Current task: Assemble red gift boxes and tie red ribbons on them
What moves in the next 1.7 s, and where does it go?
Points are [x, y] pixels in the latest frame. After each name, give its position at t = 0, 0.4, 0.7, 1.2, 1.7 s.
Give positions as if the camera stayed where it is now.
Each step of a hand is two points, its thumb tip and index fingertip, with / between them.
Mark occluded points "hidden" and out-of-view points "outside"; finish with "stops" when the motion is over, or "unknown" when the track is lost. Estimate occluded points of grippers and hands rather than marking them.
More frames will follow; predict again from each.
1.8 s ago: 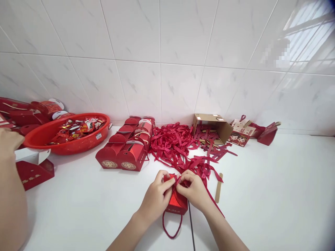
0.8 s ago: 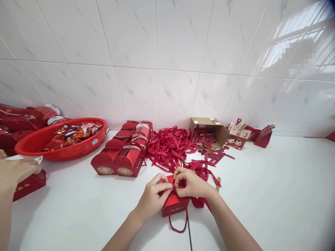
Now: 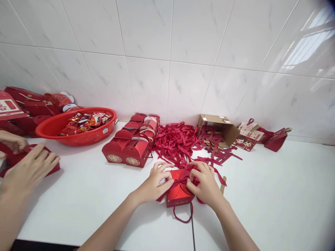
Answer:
left hand: [173, 180]/[170, 187] [170, 178]/[166, 183] [168, 177]/[164, 180] [162, 176]/[165, 168] [160, 167]/[160, 163]
right hand: [191, 179]/[192, 183] [194, 181]/[196, 186] [196, 184]/[198, 189] [190, 208]/[189, 163] unknown

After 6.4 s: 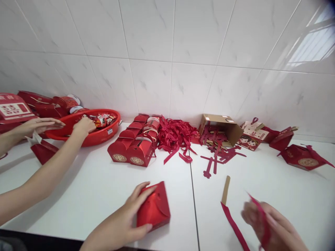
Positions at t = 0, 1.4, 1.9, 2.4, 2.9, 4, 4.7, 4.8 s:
square shiny red gift box: [154, 208] [179, 201] [178, 203] [177, 200] [177, 200] [178, 205] [179, 201] [180, 201]
red satin ribbon: [256, 220] [203, 213] [200, 229] [196, 203] [219, 209] [187, 208] [181, 190] [182, 193]
left hand: [146, 223]/[154, 188] [178, 191]/[181, 195] [178, 187]/[181, 192] [173, 198]/[180, 179] [167, 189]/[171, 172] [168, 181]/[169, 188] [165, 180]/[165, 183] [172, 181]/[169, 183]
right hand: [263, 215]/[258, 223] [194, 196]/[200, 208] [183, 189]/[178, 190] [204, 180]/[200, 182] [242, 190]/[235, 195] [170, 183]/[171, 182] [193, 191]/[197, 196] [191, 191]/[197, 199]

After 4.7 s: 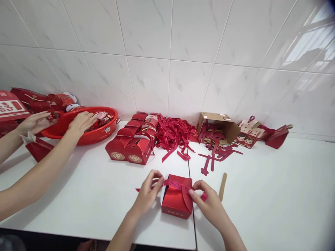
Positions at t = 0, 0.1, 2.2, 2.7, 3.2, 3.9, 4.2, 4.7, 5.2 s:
square shiny red gift box: [177, 197] [178, 197] [183, 193] stops
red satin ribbon: [179, 186] [180, 189] [180, 184] [183, 182] [185, 183] [187, 185] [187, 185] [188, 185] [194, 166]
left hand: [163, 177]/[163, 180] [169, 178]/[167, 180] [161, 184]/[162, 184] [141, 168]/[140, 172] [172, 155]/[170, 151] [180, 142]/[179, 138] [180, 145]/[180, 142] [180, 146]/[178, 145] [195, 167]/[185, 159]
right hand: [191, 188]/[194, 192] [188, 187]/[195, 195] [207, 185]/[204, 185] [220, 177]/[218, 176] [219, 160]/[214, 157] [217, 151]/[209, 151] [221, 150]/[213, 146] [224, 147]/[216, 147] [200, 162]/[191, 157]

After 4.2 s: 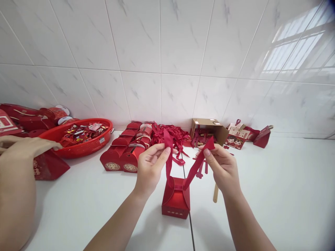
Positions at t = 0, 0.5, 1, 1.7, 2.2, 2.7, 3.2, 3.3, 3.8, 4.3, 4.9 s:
square shiny red gift box: [176, 198] [176, 198] [176, 198] [176, 198] [176, 198] [176, 198] [176, 198] [176, 198] [176, 198] [176, 197] [177, 191]
red satin ribbon: [178, 185] [178, 184] [184, 168] [177, 172] [180, 168] [177, 189] [176, 188] [176, 187] [176, 189] [176, 188] [179, 185]
left hand: [170, 149]/[170, 147] [170, 150]/[169, 149] [184, 168]/[175, 162] [175, 163]/[173, 156] [160, 165]/[159, 153] [137, 186]/[144, 182] [168, 187]/[165, 185] [168, 186]/[166, 186] [160, 187]/[161, 192] [172, 186]/[169, 202] [169, 190]/[178, 186]
right hand: [205, 151]/[199, 148] [207, 148]/[201, 149] [189, 164]/[181, 160] [188, 170]/[175, 172] [208, 169]/[200, 161] [223, 184]/[222, 173] [187, 185]/[184, 174] [186, 185]/[184, 174] [196, 193]/[197, 201] [188, 186]/[183, 190] [178, 189]/[176, 193]

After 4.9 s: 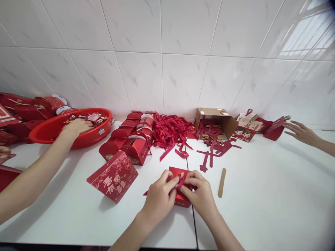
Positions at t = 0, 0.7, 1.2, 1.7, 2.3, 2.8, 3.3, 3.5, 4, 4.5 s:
red satin ribbon: [181, 181] [185, 182] [181, 186] [180, 189] [181, 183] [181, 184] [181, 184] [180, 184] [182, 183] [176, 181]
left hand: [170, 186]/[180, 181] [177, 190]/[184, 186] [179, 190]/[184, 191] [178, 187]/[181, 190] [170, 179]/[171, 185] [167, 180]/[165, 184] [168, 181]/[164, 183] [167, 179]/[164, 180] [166, 185]/[167, 179] [162, 184]/[158, 167]
right hand: [180, 185]/[179, 189] [188, 192]/[186, 192] [189, 192]/[190, 191] [188, 191]/[185, 195] [194, 181]/[194, 183] [201, 186]/[202, 189] [201, 189]/[203, 192] [202, 190]/[204, 193] [201, 188]/[203, 188] [183, 182]/[180, 183]

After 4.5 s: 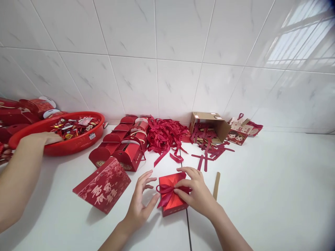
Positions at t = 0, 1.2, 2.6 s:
square shiny red gift box: [174, 194] [256, 141] [256, 141]
red satin ribbon: [169, 189] [259, 136] [259, 136]
red floral gift box with gold characters: [103, 185] [103, 185] [168, 199]
left hand: [155, 191]/[152, 174] [102, 180]/[74, 175] [164, 192]/[165, 191]
right hand: [177, 188]/[175, 189] [214, 186]/[224, 189] [173, 160]/[170, 157]

